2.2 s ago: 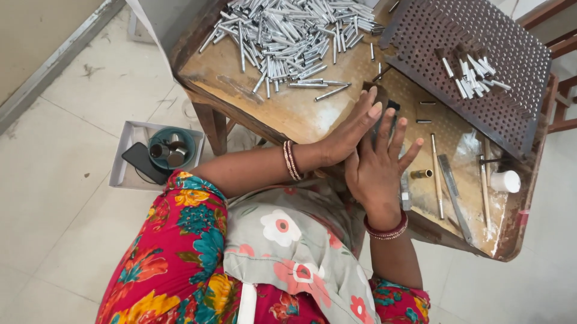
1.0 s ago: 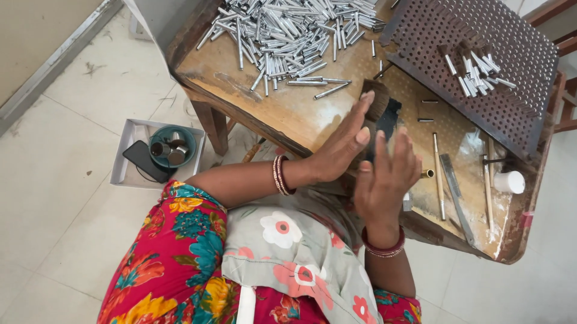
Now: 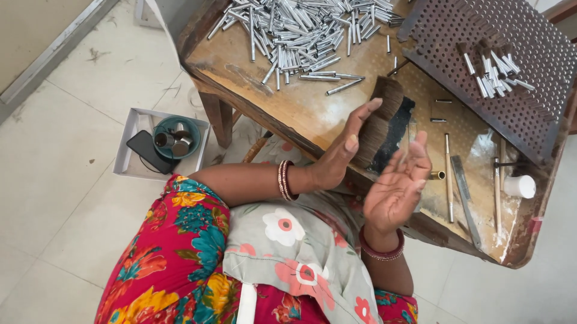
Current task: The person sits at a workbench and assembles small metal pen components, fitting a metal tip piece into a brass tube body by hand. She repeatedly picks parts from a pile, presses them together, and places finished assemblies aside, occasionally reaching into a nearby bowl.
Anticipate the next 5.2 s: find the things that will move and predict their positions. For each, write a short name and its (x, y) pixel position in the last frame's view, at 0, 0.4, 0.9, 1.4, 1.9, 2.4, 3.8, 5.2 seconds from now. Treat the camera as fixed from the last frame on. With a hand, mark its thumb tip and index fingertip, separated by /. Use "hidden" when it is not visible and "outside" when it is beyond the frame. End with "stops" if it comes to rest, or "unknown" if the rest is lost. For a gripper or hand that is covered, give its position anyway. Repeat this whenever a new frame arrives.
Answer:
small tuft of brown bristles: hidden hidden hidden (399, 170) (404, 190) (448, 180) hidden (443, 175)
left hand: (352, 139)/(375, 100) (347, 143)/(358, 116) (358, 162)/(355, 150) (371, 161)/(369, 141) (400, 184)/(392, 184) (438, 184)/(476, 132) (389, 214)/(401, 200) (405, 153)/(406, 137)
right hand: (431, 185)/(427, 142) (363, 161)/(365, 157) (365, 152)/(372, 155) (405, 172)/(410, 170) (393, 195)/(399, 181) (462, 180)/(459, 180) (428, 174)/(441, 169) (443, 170)/(446, 171)

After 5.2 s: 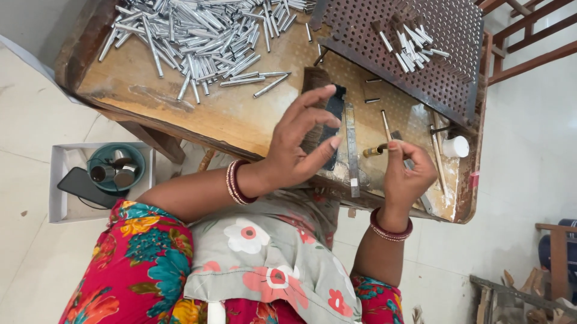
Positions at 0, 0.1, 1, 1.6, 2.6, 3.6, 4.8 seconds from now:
small tuft of brown bristles: (383, 147) (395, 150) (366, 170) (393, 165) (358, 178) (354, 181) hidden
left hand: (334, 136)/(331, 120) (347, 148)/(348, 129) (364, 166)/(356, 168) (275, 65)/(278, 59) (335, 182)/(340, 173) (333, 178)/(341, 169) (329, 183)/(333, 175)
right hand: (382, 142)/(385, 143) (402, 151)/(400, 152) (368, 170)/(373, 167) (403, 167)/(403, 164) (367, 175)/(369, 168) (348, 180)/(358, 173) (342, 182)/(350, 172)

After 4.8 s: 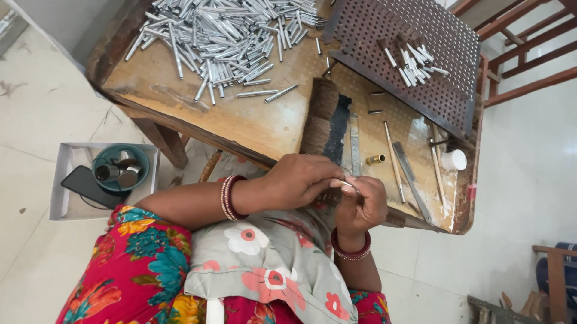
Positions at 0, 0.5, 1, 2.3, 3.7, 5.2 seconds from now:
thin wooden rod with metal tip: (394, 162) (394, 162) (413, 159) (394, 155) stops
silver metal ferrule tube: (347, 184) (350, 164) (329, 124) (355, 176) (353, 178) (363, 210)
left hand: (335, 186)/(340, 178) (345, 168)/(349, 161) (327, 130)/(331, 130) (351, 186)/(355, 177) (352, 183)/(344, 189) (329, 228)/(335, 220)
right hand: (348, 186)/(355, 177) (349, 174)/(357, 171) (409, 170)/(414, 173) (350, 190)/(357, 181) (328, 207)/(337, 209) (363, 216)/(365, 208)

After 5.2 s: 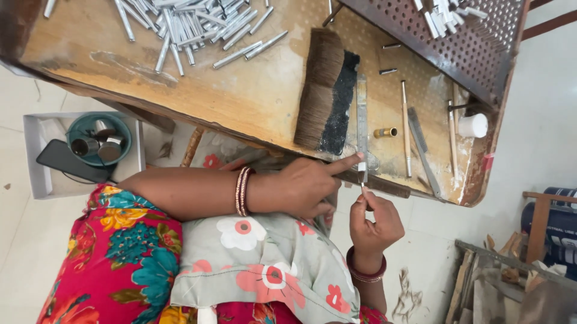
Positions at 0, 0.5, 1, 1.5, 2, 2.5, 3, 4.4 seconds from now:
small brass cup: (386, 132) (386, 132) (386, 132) (386, 132) (386, 132) (386, 132) (386, 132) (394, 124)
silver metal ferrule tube: (364, 190) (462, 6) hidden hidden hidden hidden hidden hidden
left hand: (326, 211)/(333, 201) (292, 99)/(290, 73) (317, 131)/(307, 74) (288, 125)/(291, 98) (304, 136)/(296, 132) (338, 153)/(323, 151) (336, 142)/(328, 143) (330, 96)/(323, 90)
right hand: (364, 195)/(366, 188) (469, 31)/(477, 9) (325, 144)/(333, 133) (304, 127)/(309, 124) (312, 126)/(319, 127) (341, 147)/(351, 146) (372, 157)/(373, 150) (380, 124)/(395, 113)

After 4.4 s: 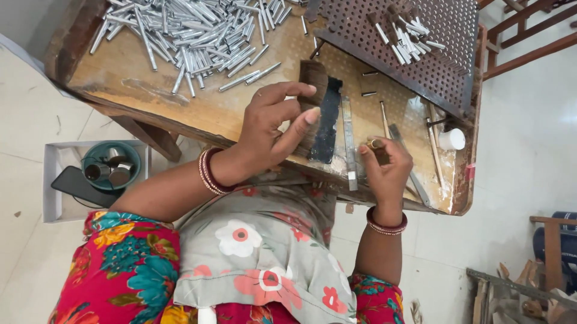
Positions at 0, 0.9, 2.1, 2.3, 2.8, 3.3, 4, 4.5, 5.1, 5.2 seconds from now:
small tuft of brown bristles: hidden hidden (365, 168) (359, 171) (363, 174) (379, 164) (362, 181) (357, 184) hidden hidden
left hand: (314, 120)/(307, 116) (295, 116)/(288, 107) (359, 167)/(357, 165) (353, 165)/(348, 164) (327, 133)/(324, 126) (265, 45)/(262, 32) (336, 177)/(344, 168) (332, 177)/(340, 168) (330, 180)/(335, 172) (332, 181)/(335, 173)
right hand: (364, 146)/(378, 137) (365, 147)/(375, 149) (382, 175)/(375, 169) (365, 182)/(366, 163) (372, 174)/(374, 172) (388, 167)/(390, 164) (375, 183)/(368, 176) (359, 186)/(366, 177) (357, 188)/(374, 163) (348, 218)/(374, 169)

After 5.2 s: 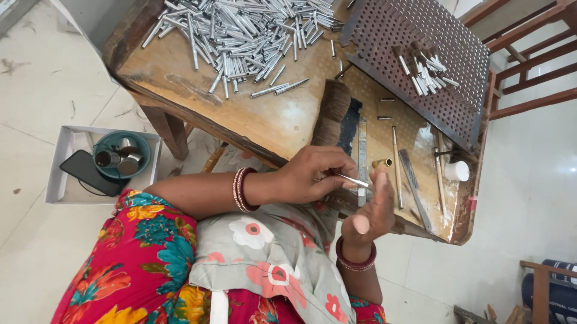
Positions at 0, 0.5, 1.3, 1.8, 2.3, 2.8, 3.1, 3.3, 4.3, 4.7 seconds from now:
thin wooden rod with metal tip: (398, 167) (398, 167) (409, 159) (353, 165) (397, 159) stops
silver metal ferrule tube: (354, 181) (361, 186) (331, 125) (336, 132) (354, 168) (354, 187) (351, 190) (350, 190) (368, 218) (364, 218)
left hand: (348, 183)/(352, 176) (343, 188)/(353, 179) (330, 130)/(327, 132) (334, 135)/(333, 137) (353, 175)/(340, 173) (351, 172)/(353, 171) (349, 170)/(348, 175) (348, 169)/(348, 176) (331, 228)/(340, 215) (330, 226)/(327, 218)
right hand: (362, 219)/(388, 176) (367, 194)/(371, 183) (401, 174)/(408, 177) (364, 184)/(372, 186) (358, 185)/(368, 174) (350, 195)/(358, 187) (347, 197)/(357, 191) (345, 198)/(355, 193) (371, 223)/(373, 216) (368, 225)/(368, 218)

